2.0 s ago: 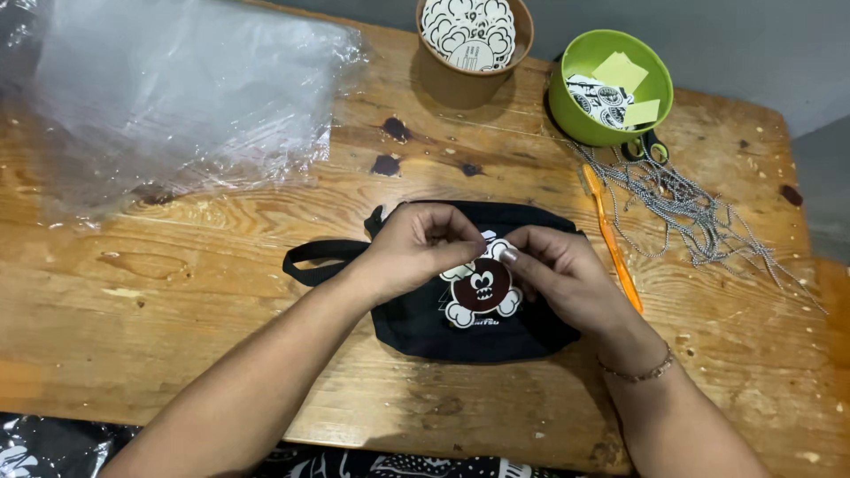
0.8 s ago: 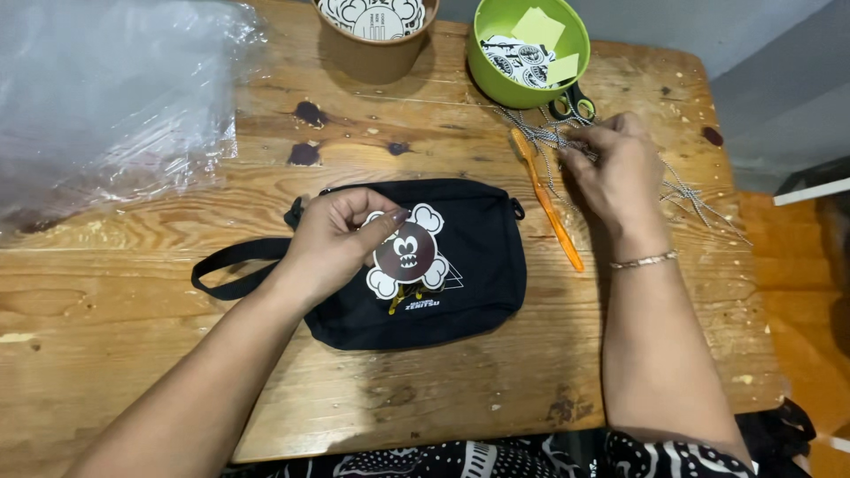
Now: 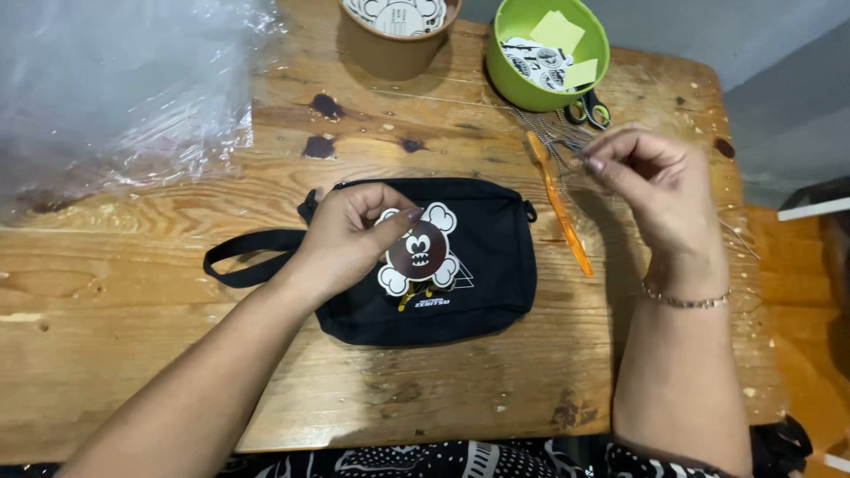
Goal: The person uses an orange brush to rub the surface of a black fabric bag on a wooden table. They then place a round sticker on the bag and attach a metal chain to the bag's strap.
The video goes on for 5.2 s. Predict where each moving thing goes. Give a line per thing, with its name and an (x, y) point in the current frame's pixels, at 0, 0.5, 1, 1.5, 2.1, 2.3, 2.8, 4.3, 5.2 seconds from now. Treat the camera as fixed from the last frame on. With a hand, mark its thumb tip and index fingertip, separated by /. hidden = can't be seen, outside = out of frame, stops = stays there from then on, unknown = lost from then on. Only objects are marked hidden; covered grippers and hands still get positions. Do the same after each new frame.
round skull-and-crossbones tag: (417, 250) (416, 252) (418, 252) (427, 253) (430, 255) (431, 255) (431, 256) (432, 257) (437, 247)
short black-and-white string: (579, 151) (476, 228) (470, 231) (462, 225) (458, 226) (458, 228) (459, 230) (456, 230) (448, 222)
left hand: (416, 212)/(418, 217) (419, 216)/(417, 223) (418, 222)/(421, 225) (422, 239)/(429, 231) (432, 252)/(434, 234) (437, 253)/(439, 235) (437, 260)/(448, 239) (440, 259)/(447, 243) (440, 255)/(450, 231)
right hand: (588, 167)/(591, 162) (529, 219)/(530, 228) (501, 243)/(494, 238) (442, 252)/(448, 257) (443, 243)/(459, 262) (445, 248)/(459, 265) (450, 251)/(464, 268) (448, 243)/(463, 263) (454, 233)/(446, 229)

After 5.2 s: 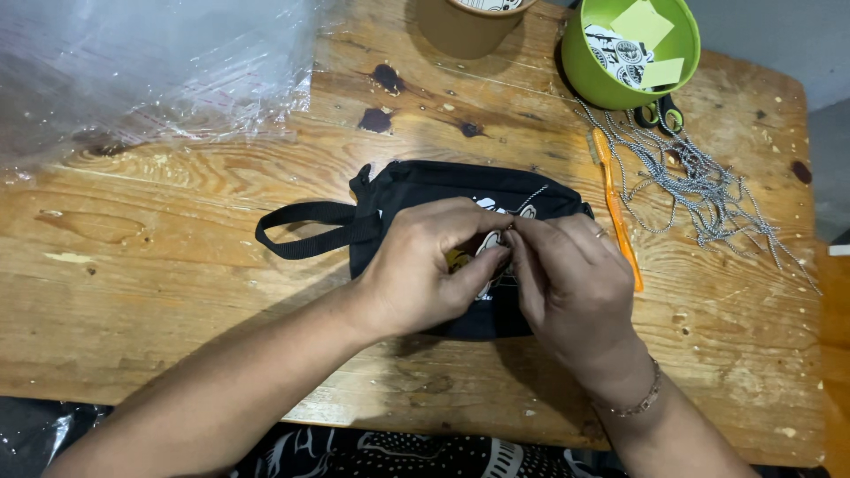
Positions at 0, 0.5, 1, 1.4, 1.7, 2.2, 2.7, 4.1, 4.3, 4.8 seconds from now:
round skull-and-crossbones tag: (499, 242) (502, 245) (502, 248) (488, 268) (483, 277) (479, 276) (466, 260) (484, 257) (478, 263) (478, 277)
short black-and-white string: (514, 216) (519, 223) (517, 226) (510, 225) (504, 222) (499, 215) (489, 221) (519, 264) (518, 267) (501, 248)
left hand: (501, 251)/(517, 227) (497, 246)/(516, 225) (495, 243)/(515, 229) (492, 245)/(506, 231) (490, 235)/(493, 218) (492, 244)/(496, 207) (447, 184)/(442, 131) (475, 229)/(492, 168) (479, 224)/(481, 162) (492, 234)/(481, 188)
right hand: (519, 229)/(511, 224) (519, 231)/(515, 226) (515, 237)/(515, 236) (505, 244)/(506, 234) (493, 248)/(496, 236) (493, 249)/(494, 234) (490, 229)/(484, 221) (534, 225)/(510, 199) (516, 226)/(495, 200) (493, 241)/(485, 234)

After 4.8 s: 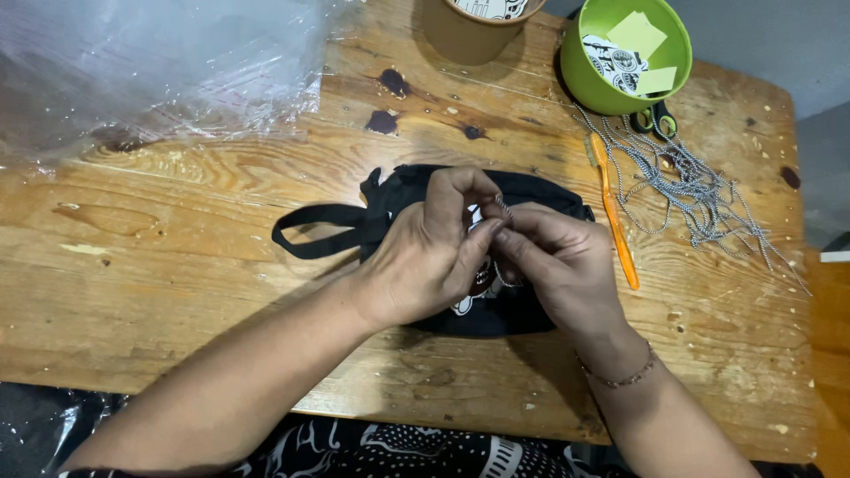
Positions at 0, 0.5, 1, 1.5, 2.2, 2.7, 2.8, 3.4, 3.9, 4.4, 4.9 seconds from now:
black fabric pouch with strap: (478, 251) (478, 251) (478, 251) (488, 269) stops
round skull-and-crossbones tag: (481, 271) (486, 269) (520, 319) (487, 301) (456, 277) (462, 261) (462, 262) (462, 255) stops
short black-and-white string: (503, 243) (505, 230) (534, 263) (453, 222) (441, 201) (455, 182) stops
left hand: (495, 229)/(485, 185) (488, 255)/(503, 213) (411, 175)/(383, 177) (417, 196)/(403, 200) (428, 188)/(434, 184) (435, 190)/(439, 176) (432, 196)/(439, 181) (438, 173)/(437, 167) (435, 180)/(438, 168) (433, 178)/(437, 162) (440, 177)/(439, 159)
right hand: (495, 236)/(488, 230) (518, 215)/(503, 217) (531, 271)/(519, 281) (449, 232)/(449, 238) (444, 202)/(437, 201) (453, 184)/(446, 182) (453, 181)/(445, 178) (447, 179)/(445, 176) (438, 185)/(439, 182) (437, 187)/(437, 181) (441, 179)/(440, 174)

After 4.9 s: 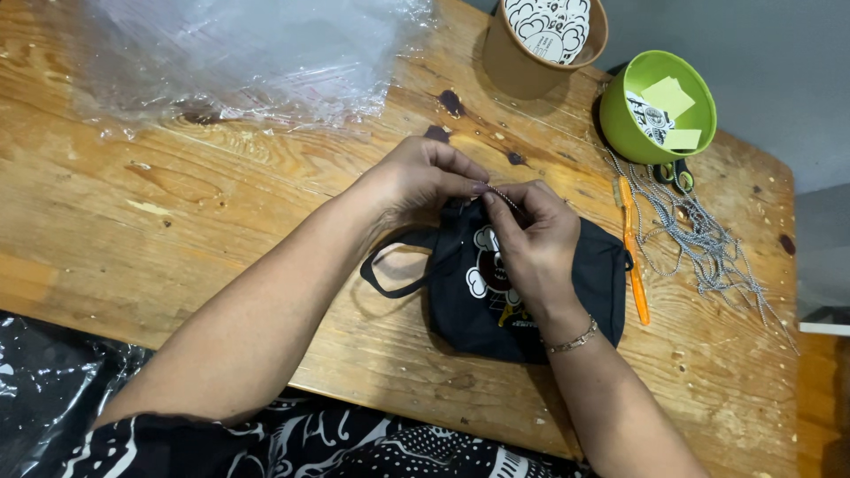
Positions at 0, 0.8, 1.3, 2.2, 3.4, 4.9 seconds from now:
black fabric pouch with strap: (526, 281) (530, 285) (531, 284) (524, 291) (534, 288) (548, 298)
round skull-and-crossbones tag: (499, 266) (500, 269) (500, 269) (492, 282) (504, 274) (513, 289)
short black-and-white string: (499, 194) (500, 191) (502, 199) (506, 204) (506, 204) (501, 211)
left hand: (486, 194)/(485, 178) (490, 201)/(491, 181) (480, 196)/(485, 178) (469, 211)/(474, 200) (485, 198)/(494, 183) (487, 202)/(489, 202)
right hand: (491, 195)/(490, 190) (494, 191)/(496, 194) (486, 195)/(488, 196) (490, 198)/(489, 204) (498, 196)/(501, 199) (500, 207)/(500, 205)

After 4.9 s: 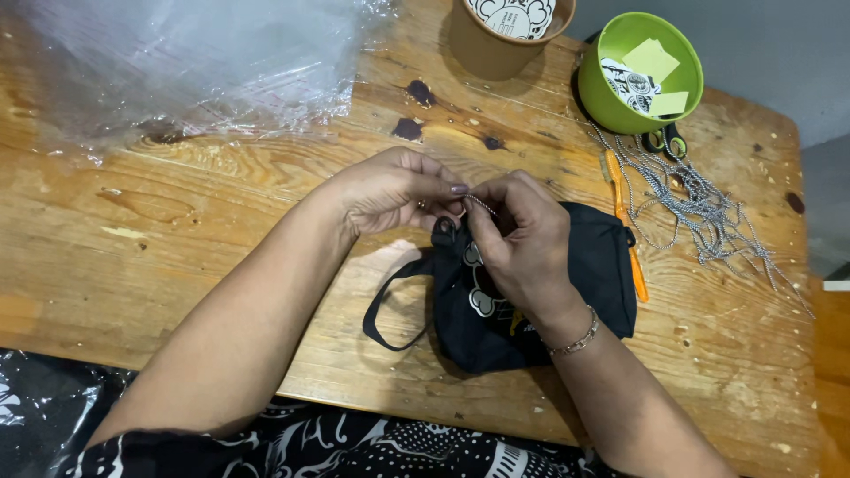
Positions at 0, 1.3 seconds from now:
short black-and-white string: (475, 200) (456, 206)
left hand: (462, 192)/(466, 192) (455, 194)/(462, 210)
right hand: (471, 197)/(470, 195) (453, 214)/(462, 205)

